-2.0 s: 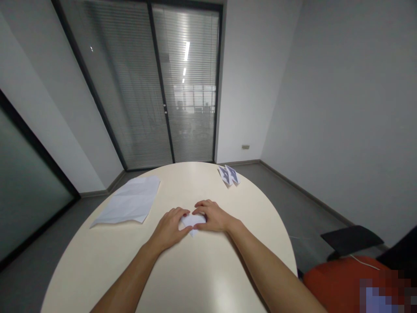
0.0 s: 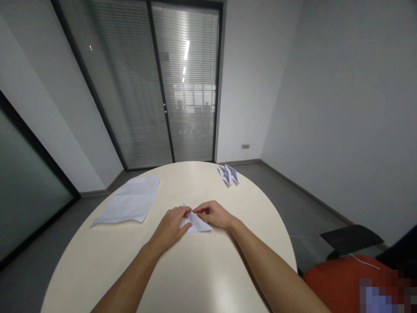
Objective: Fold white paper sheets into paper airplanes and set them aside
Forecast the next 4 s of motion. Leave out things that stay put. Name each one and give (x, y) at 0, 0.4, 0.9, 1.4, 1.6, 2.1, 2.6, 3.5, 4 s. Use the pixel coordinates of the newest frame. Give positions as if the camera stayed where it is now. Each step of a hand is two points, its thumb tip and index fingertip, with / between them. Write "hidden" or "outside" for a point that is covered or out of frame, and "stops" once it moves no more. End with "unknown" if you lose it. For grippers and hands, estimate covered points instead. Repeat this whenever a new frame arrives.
small folded white paper: (195, 223) (196, 222) (195, 215) (195, 210) (194, 210) (196, 206) (193, 202) (192, 207) (193, 210)
left hand: (189, 223)/(191, 213) (191, 222)/(195, 214) (189, 219)/(190, 219) (187, 215)/(189, 215) (188, 216)/(191, 215) (186, 214)/(191, 211) (183, 211)/(186, 207) (184, 210)/(184, 205) (186, 211)/(187, 209)
right hand: (197, 216)/(192, 213) (196, 217)/(197, 213) (200, 212)/(198, 208) (200, 205)/(193, 202) (199, 207)/(192, 204) (205, 202)/(199, 198) (205, 206)/(199, 201) (199, 206)/(197, 201) (198, 205)/(196, 204)

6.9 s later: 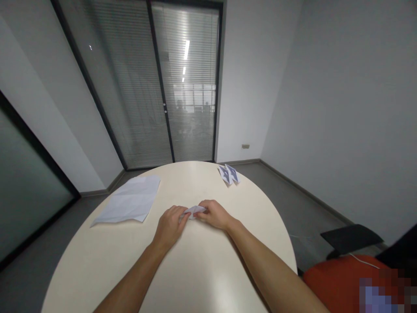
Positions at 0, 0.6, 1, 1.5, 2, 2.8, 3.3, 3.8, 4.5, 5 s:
small folded white paper: (194, 211) (192, 210) (191, 210) (191, 214) (189, 212) (187, 199) (189, 206) (193, 208) (191, 215) (191, 214)
left hand: (188, 213)/(189, 214) (186, 210)/(190, 209) (186, 210)/(189, 208) (186, 210)/(188, 209) (180, 205)/(182, 205) (167, 199)/(167, 203) (171, 207)/(169, 208) (192, 219)/(195, 208) (191, 223)/(192, 211) (184, 218)/(189, 210)
right hand: (195, 215)/(197, 216) (195, 209)/(192, 206) (196, 208)/(193, 207) (196, 206)/(194, 207) (199, 202)/(197, 203) (207, 193)/(207, 194) (208, 199)/(208, 197) (211, 202)/(209, 198) (200, 211)/(196, 210) (198, 215)/(193, 211)

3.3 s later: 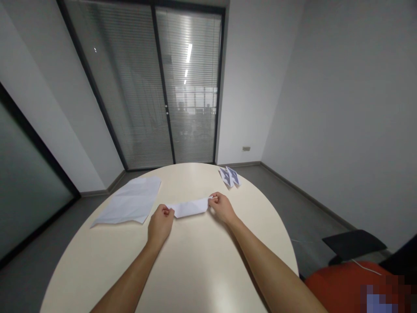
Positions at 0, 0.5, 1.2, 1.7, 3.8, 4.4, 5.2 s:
small folded white paper: (190, 208) (194, 210) (192, 217) (192, 217) (209, 185) (218, 173) (217, 176)
left hand: (172, 208)/(170, 210) (193, 222)/(196, 211) (192, 226)/(192, 213) (185, 221)/(190, 213) (180, 216)/(176, 203) (179, 215)/(176, 203) (161, 212)/(151, 207)
right hand: (210, 201)/(209, 200) (212, 205)/(210, 200) (201, 213)/(196, 213) (199, 217)/(194, 213) (221, 194)/(213, 189) (220, 186)/(215, 177) (211, 198)/(209, 196)

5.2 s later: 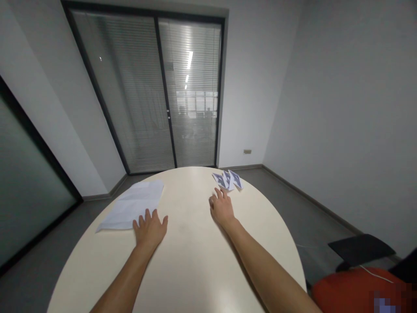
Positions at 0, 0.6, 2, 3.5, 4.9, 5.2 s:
flat white paper sheet: (134, 206) (190, 217) (195, 215) (202, 249) (190, 227) (189, 225)
left hand: (165, 217)/(155, 212) (206, 235)/(211, 233) (166, 203)/(168, 204) (191, 230)/(192, 218) (205, 253)/(206, 226) (211, 269)/(208, 227)
right hand: (214, 202)/(211, 200) (205, 209)/(206, 200) (224, 191)/(217, 191) (197, 237)/(190, 217) (201, 219)/(203, 205) (200, 218)/(202, 204)

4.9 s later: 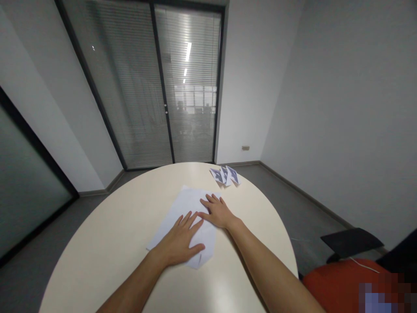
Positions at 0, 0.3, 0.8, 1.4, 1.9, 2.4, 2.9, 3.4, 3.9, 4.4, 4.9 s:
flat white paper sheet: (187, 222) (186, 221) (185, 219) (191, 221) (192, 221) (201, 240) (200, 240) (200, 240) (198, 239) (195, 229) (192, 227)
left hand: (202, 247)/(203, 221) (207, 263)/(206, 222) (212, 257)/(202, 217) (197, 235)/(192, 214) (190, 228)/(188, 212) (190, 228)/(192, 215) (187, 222)/(186, 211) (194, 231)/(194, 214) (187, 222)/(183, 209) stops
right hand: (198, 214)/(201, 200) (197, 213)/(200, 199) (199, 209)/(195, 202) (202, 211)/(201, 201) (196, 219)/(197, 204) (197, 225)/(193, 211) (202, 214)/(205, 200) (200, 217)/(202, 201) (200, 214)/(203, 201) (194, 229)/(195, 206) (198, 217)/(201, 202)

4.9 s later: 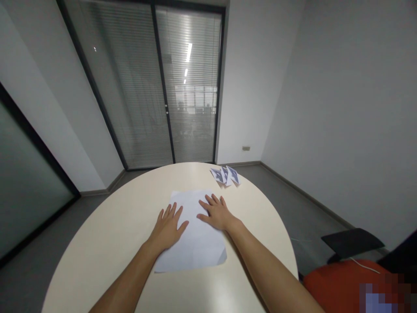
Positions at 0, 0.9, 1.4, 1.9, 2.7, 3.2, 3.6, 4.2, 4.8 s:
flat white paper sheet: (192, 225) (191, 223) (191, 221) (187, 215) (187, 207) (189, 205) (188, 203) (185, 202) (184, 201)
left hand: (187, 222)/(182, 208) (187, 221)/(186, 208) (190, 224)/(187, 209) (183, 216)/(179, 205) (184, 217)/(182, 206) (189, 226)/(190, 212) (190, 228)/(188, 211) (187, 226)/(184, 209) (184, 228)/(185, 212)
right hand: (197, 216)/(200, 201) (193, 225)/(191, 208) (197, 217)/(197, 202) (193, 222)/(191, 207) (193, 237)/(188, 214) (195, 236)/(190, 212) (201, 233)/(195, 209) (206, 228)/(201, 214) (208, 213)/(209, 216)

